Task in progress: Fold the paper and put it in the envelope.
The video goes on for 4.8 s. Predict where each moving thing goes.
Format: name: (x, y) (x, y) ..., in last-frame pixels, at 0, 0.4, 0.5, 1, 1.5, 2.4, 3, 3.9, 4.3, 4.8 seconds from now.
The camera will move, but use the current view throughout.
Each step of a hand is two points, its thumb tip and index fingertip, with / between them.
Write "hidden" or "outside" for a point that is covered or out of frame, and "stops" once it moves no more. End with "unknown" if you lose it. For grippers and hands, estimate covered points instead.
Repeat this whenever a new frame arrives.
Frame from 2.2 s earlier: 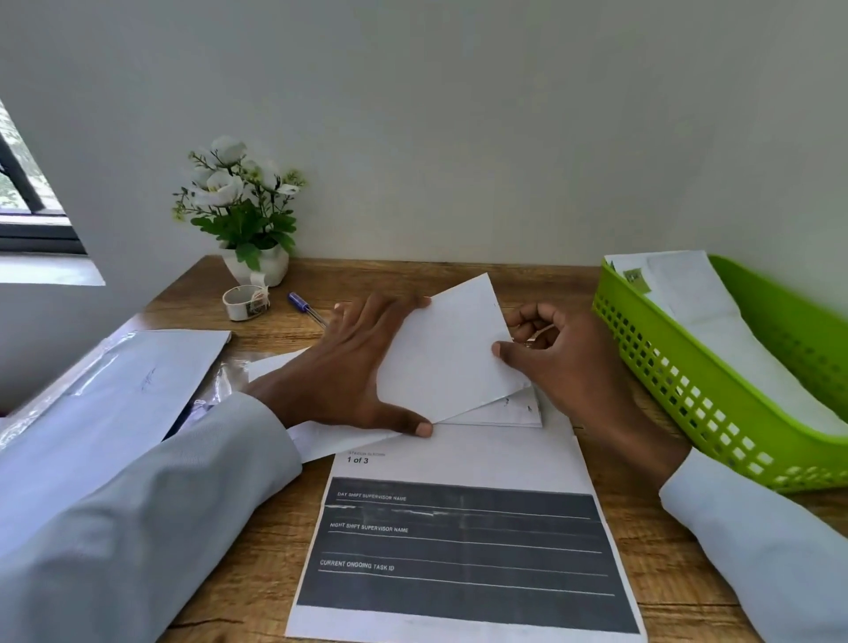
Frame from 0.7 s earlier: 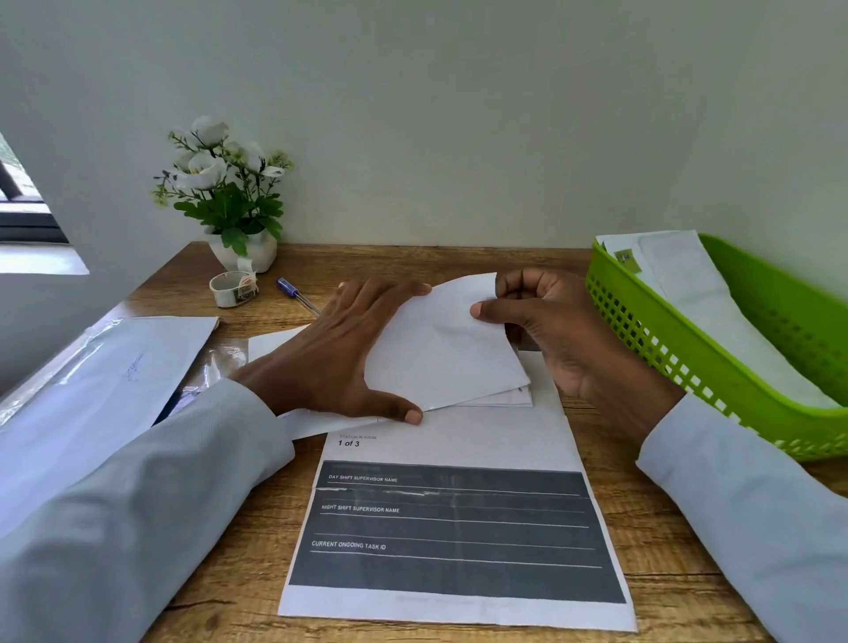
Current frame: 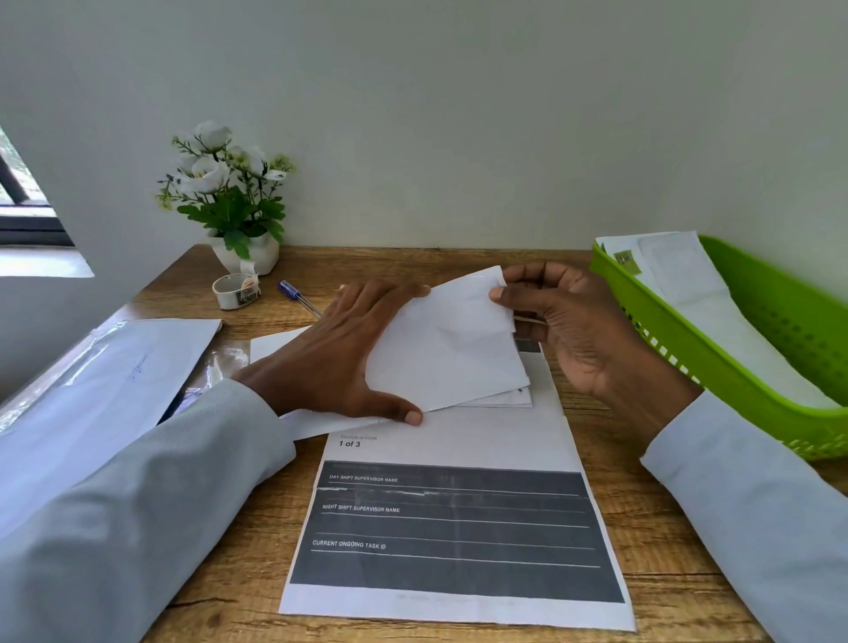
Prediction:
white envelope: (391, 355) (394, 356) (395, 356) (398, 354) (382, 360) (378, 356) (375, 356) (413, 317) (358, 323) (321, 321)
folded white paper: (490, 399) (490, 399) (490, 399) (490, 399) (490, 399) (490, 399) (490, 399) (490, 399) (447, 387) (441, 392)
left hand: (422, 413)/(424, 286) (422, 411)/(425, 287) (424, 410)/(427, 286) (427, 417)/(425, 282) (514, 409)/(481, 260) (500, 379)/(458, 256) (505, 386)/(459, 264) (468, 380)/(443, 247) (400, 392)/(401, 258) (364, 391)/(365, 262)
right hand: (491, 296)/(501, 278) (492, 367)/(492, 346) (489, 364)/(492, 351) (492, 346)/(493, 313) (492, 330)/(491, 303) (491, 327)/(504, 298) (480, 328)/(487, 320) (543, 249)/(540, 257) (471, 344)/(473, 342) (416, 377)/(421, 340)

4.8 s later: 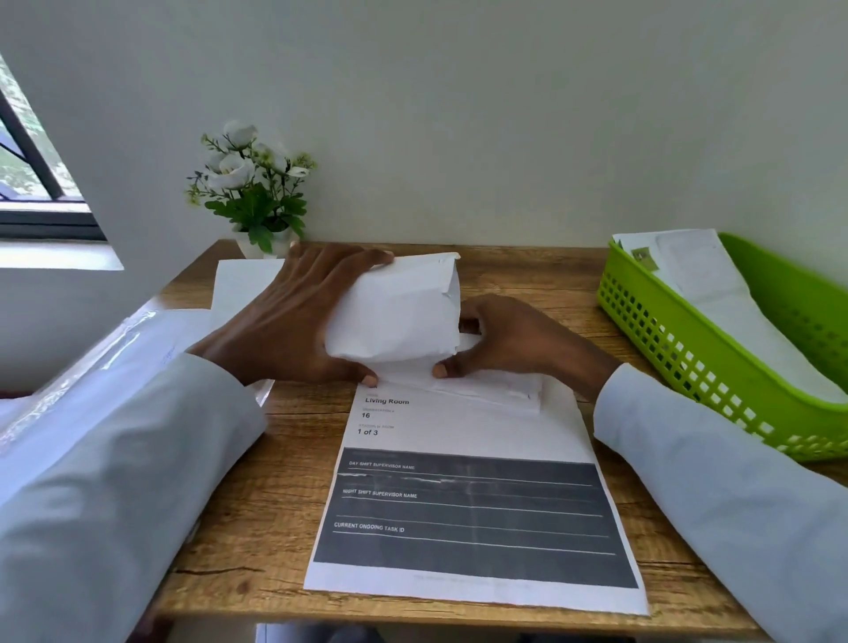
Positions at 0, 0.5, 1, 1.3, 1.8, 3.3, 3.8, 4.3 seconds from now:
white envelope: (342, 312) (314, 287) (316, 292) (339, 301) (335, 299) (420, 314) (455, 369) (488, 374)
folded white paper: (457, 381) (536, 288) (528, 315) (505, 319) (489, 320) hidden hidden hidden
left hand: (381, 379)/(384, 255) (361, 344)/(339, 231) (367, 343)/(347, 232) (380, 349)/(383, 242) (383, 349)/(380, 242) (492, 258)/(421, 162) (448, 209)/(457, 160) (432, 214)/(427, 187)
right hand: (432, 367)/(436, 333) (544, 271)/(529, 250) (530, 289)/(509, 271) (490, 284)/(472, 271) (536, 322)/(522, 289) (534, 224)/(537, 217) (540, 191)/(517, 190) (546, 199)/(559, 155)

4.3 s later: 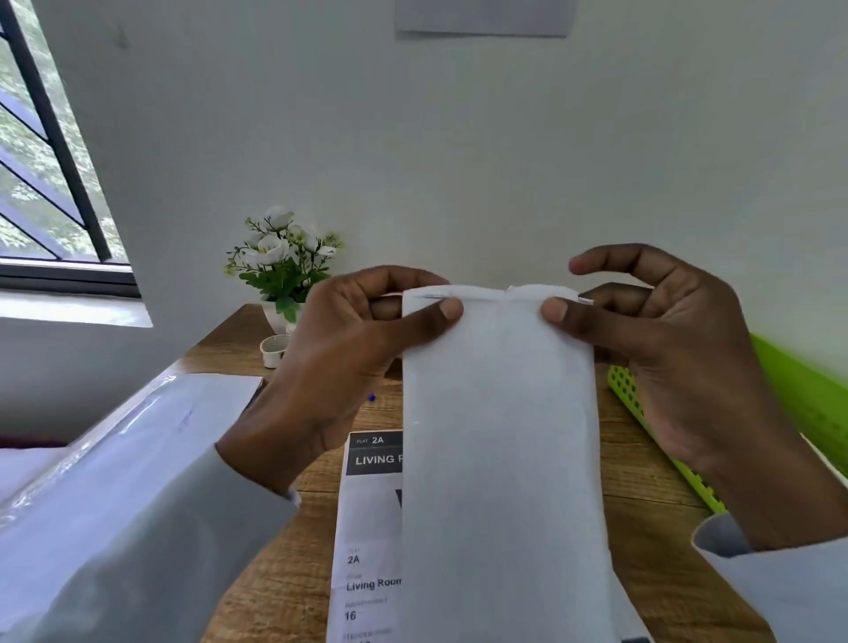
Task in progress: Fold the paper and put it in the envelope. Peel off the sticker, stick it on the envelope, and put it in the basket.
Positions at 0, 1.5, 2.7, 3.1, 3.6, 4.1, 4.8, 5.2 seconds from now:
white envelope: (504, 471) (412, 429) (417, 414) (405, 410) (411, 397) (430, 448) (426, 500) (426, 500)
left hand: (454, 316)/(450, 289) (513, 350)/(495, 356) (512, 316)/(497, 328) (498, 302)/(489, 318) (459, 357)/(452, 337) (501, 505)/(497, 434) (375, 428)/(380, 426) (266, 358)/(267, 349)
right hand: (558, 308)/(570, 268) (523, 367)/(513, 346) (528, 379)/(520, 383) (537, 406)/(535, 414) (559, 369)/(555, 375) (542, 396)/(536, 370) (517, 404)/(526, 382) (332, 352)/(328, 337)

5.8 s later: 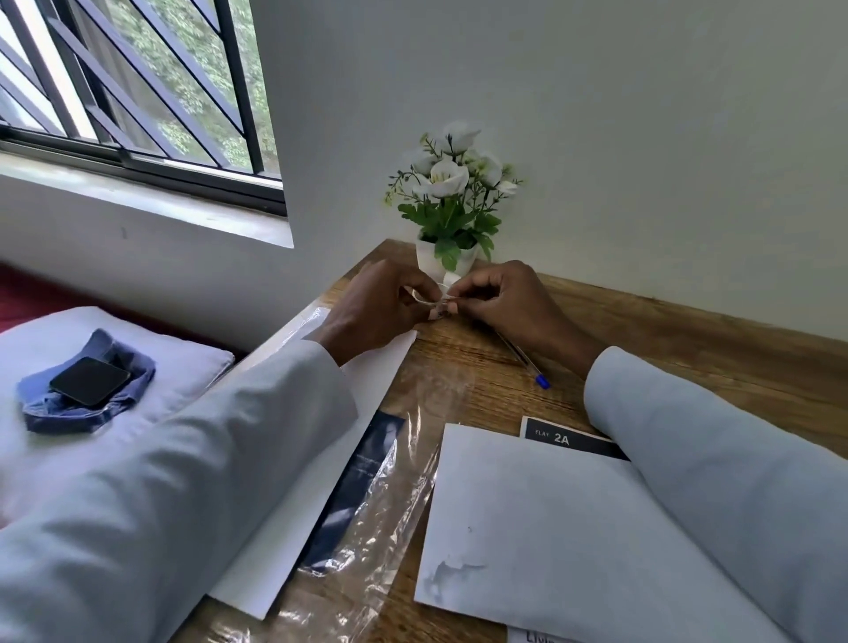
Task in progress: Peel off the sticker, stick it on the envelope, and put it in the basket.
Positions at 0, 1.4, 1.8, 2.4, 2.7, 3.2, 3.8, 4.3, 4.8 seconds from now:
white envelope: (590, 537) (590, 537) (605, 532) (618, 536) (620, 542) (633, 548) (666, 535) outside outside
small stamp sticker: (448, 292) (821, 471) (805, 528) (808, 516) (798, 511) (795, 507) (847, 441) outside outside
left hand: (437, 311)/(438, 299) (773, 517)/(730, 455) (746, 530)/(726, 481) (762, 501)/(747, 493) (802, 505)/(745, 492) (805, 510)/(756, 499) (837, 426)/(809, 431) outside outside
right hand: (452, 304)/(447, 290) (826, 475)/(806, 453) (810, 532)/(793, 485) (811, 515)/(843, 467) (800, 513)/(837, 466) (778, 499)/(826, 469) outside/(835, 465) outside outside

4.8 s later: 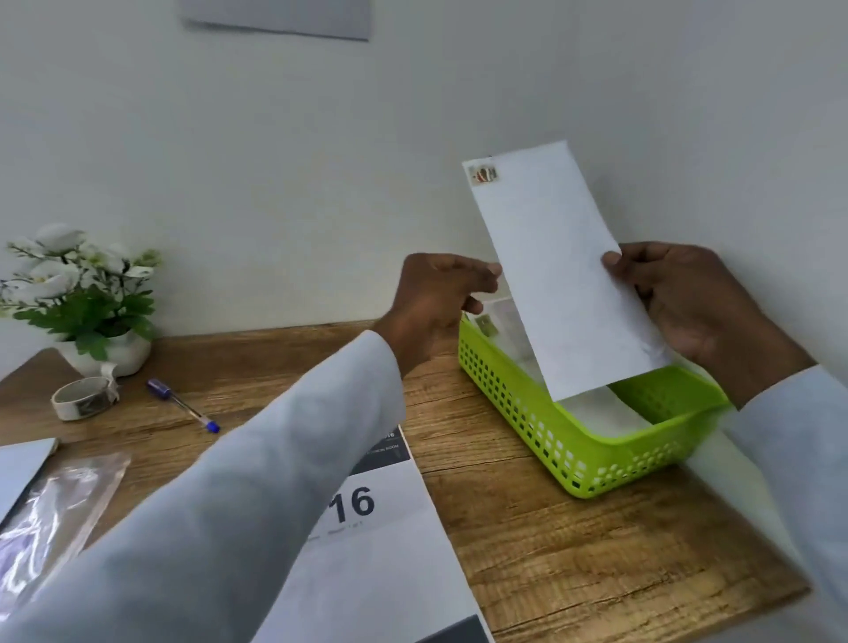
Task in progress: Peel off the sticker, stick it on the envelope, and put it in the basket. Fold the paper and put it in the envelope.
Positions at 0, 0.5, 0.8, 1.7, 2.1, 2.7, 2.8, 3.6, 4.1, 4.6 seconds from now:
white envelope: (563, 265) (565, 349) (548, 362) (535, 361) stops
printed WS 16 sheet: (371, 570) (371, 570) (371, 570) (336, 622) (340, 622) (319, 625) (315, 620) (303, 551) (303, 477) (322, 442)
small stamp sticker: (482, 174) (484, 285) (478, 309) stops
left hand: (493, 281)/(491, 278) (488, 317)/(494, 334) (503, 324)/(480, 337) (239, 599)/(218, 611) outside (249, 607)/(170, 584) (257, 601)/(178, 577) (199, 528)/(138, 474) (216, 437)/(222, 414) (231, 429)/(250, 403)
right hand: (605, 256)/(598, 255) (593, 347)/(593, 333) (590, 373)/(592, 352) (335, 469)/(343, 454) (278, 544)/(287, 454) (352, 540)/(419, 485) (352, 551)/(407, 480) (393, 475)/(407, 409) (383, 395)/(379, 383) (406, 389)/(403, 375)

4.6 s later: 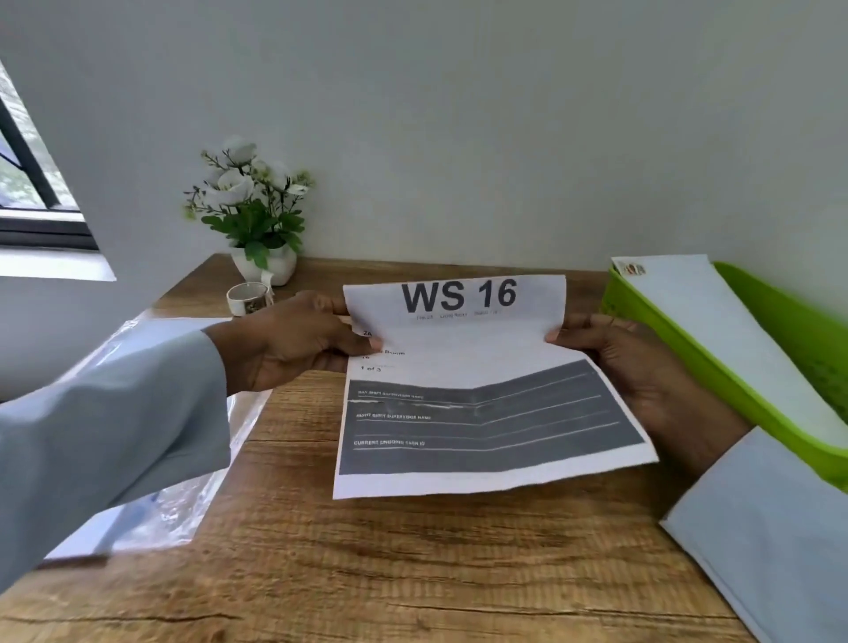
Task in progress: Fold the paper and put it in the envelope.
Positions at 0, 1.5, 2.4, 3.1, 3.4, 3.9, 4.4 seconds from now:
printed WS 16 sheet: (470, 378) (439, 357) (451, 380) (443, 411) (404, 408) stops
white envelope with handwriting: (126, 365) (126, 365) (126, 365) (126, 365) (126, 365) (126, 365) (20, 445)
left hand: (376, 348)/(390, 328) (386, 362)/(387, 312) (450, 342)/(451, 337) (380, 380)/(387, 366) (379, 351)/(367, 309) (142, 359)/(116, 330) (100, 438)/(51, 409)
right hand: (547, 343)/(544, 328) (510, 373)/(514, 315) (471, 348)/(464, 341) (536, 390)/(538, 372) (466, 330)/(471, 310) (204, 343)/(214, 319) (149, 371)/(186, 320)

